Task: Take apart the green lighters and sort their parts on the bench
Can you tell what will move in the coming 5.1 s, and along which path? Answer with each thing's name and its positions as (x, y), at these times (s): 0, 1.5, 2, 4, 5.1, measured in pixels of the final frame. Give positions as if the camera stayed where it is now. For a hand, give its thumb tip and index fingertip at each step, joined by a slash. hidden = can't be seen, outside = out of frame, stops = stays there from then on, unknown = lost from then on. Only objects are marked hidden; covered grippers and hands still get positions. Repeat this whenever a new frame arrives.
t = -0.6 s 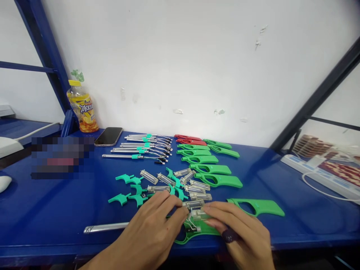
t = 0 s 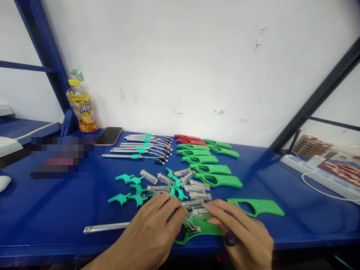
clear lighter fuel tank: (201, 213) (200, 220) (200, 220) (161, 169) (161, 170)
metal lighter nozzle tube with teal collar and wires: (125, 226) (125, 225) (125, 224) (136, 225) (139, 223)
small purple-handled screwdriver: (231, 240) (236, 254) (237, 254) (169, 169) (230, 241)
left hand: (174, 215)/(189, 215) (180, 223)/(190, 220) (181, 222)/(189, 219) (116, 181)/(121, 194) (113, 247)/(160, 219)
right hand: (219, 213)/(205, 208) (213, 221)/(203, 218) (212, 222)/(204, 218) (162, 170)/(165, 165) (207, 233)/(202, 217)

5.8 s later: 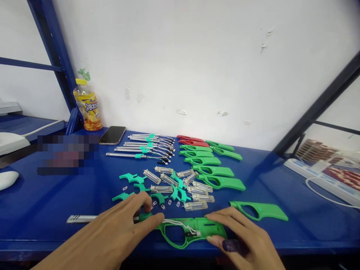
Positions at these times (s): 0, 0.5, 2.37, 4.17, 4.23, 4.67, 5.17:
green lighter housing half: (191, 229) (190, 229) hidden hidden (255, 183) (254, 182) (241, 171)
green lighter cover half: (260, 210) (260, 210) (260, 210) hidden (262, 179) (254, 177) (241, 168)
metal lighter nozzle tube with teal collar and wires: (134, 219) (128, 210) (137, 156) (132, 156) stops
small purple-handled screwdriver: (233, 246) (232, 246) hidden hidden (294, 194) (281, 189) (262, 175)
left hand: (112, 241)/(163, 215) (116, 223)/(159, 203) (144, 163)/(146, 156) (128, 176)/(136, 175) (128, 176)/(135, 175) (131, 178)/(138, 176) (132, 177)/(140, 175)

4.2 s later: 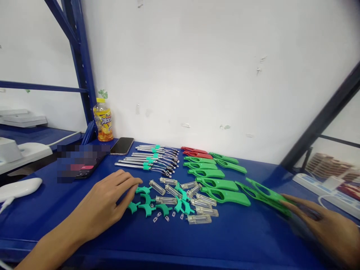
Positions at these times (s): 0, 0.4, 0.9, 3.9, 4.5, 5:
green lighter housing half: (263, 199) (261, 197) (247, 185) (243, 179) stops
green lighter cover half: (270, 194) (261, 193) (247, 182) (243, 177) stops
small purple-handled screwdriver: (307, 213) (291, 206) (270, 191) (250, 191) stops
left hand: (137, 185)/(143, 185) (139, 187)/(145, 185) (141, 186)/(147, 184) (137, 186)/(140, 183) (123, 183)/(129, 181) (125, 183)/(130, 179)
right hand: (290, 205)/(281, 200) (272, 200)/(268, 196) (255, 188)/(254, 186) (283, 162)/(291, 151) (280, 196)/(281, 195) (279, 191)/(281, 192)

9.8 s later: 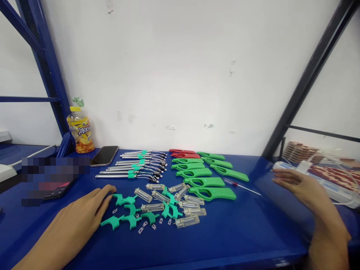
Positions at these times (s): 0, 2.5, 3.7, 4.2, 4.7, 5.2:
green lighter housing half: (229, 175) hidden (224, 240) (224, 236) stops
green lighter cover half: (229, 173) hidden (223, 232) (263, 185) (260, 189) (260, 189)
left hand: (110, 197)/(115, 191) (110, 197)/(115, 191) (110, 196)/(115, 192) (110, 188)/(115, 184) (130, 180)/(129, 173) (127, 180)/(127, 173)

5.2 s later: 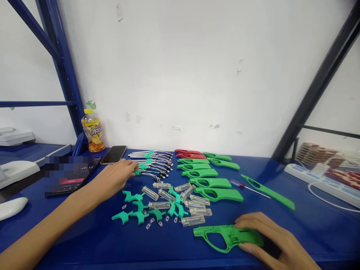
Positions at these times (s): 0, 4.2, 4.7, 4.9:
green lighter housing half: (229, 236) (198, 244) (201, 247) (201, 248)
metal lighter nozzle tube with teal collar and wires: (136, 173) hidden (148, 234) (148, 239)
right hand: (240, 244)/(235, 231) (187, 249)/(186, 224) (205, 239)/(201, 238) (205, 242)/(203, 242)

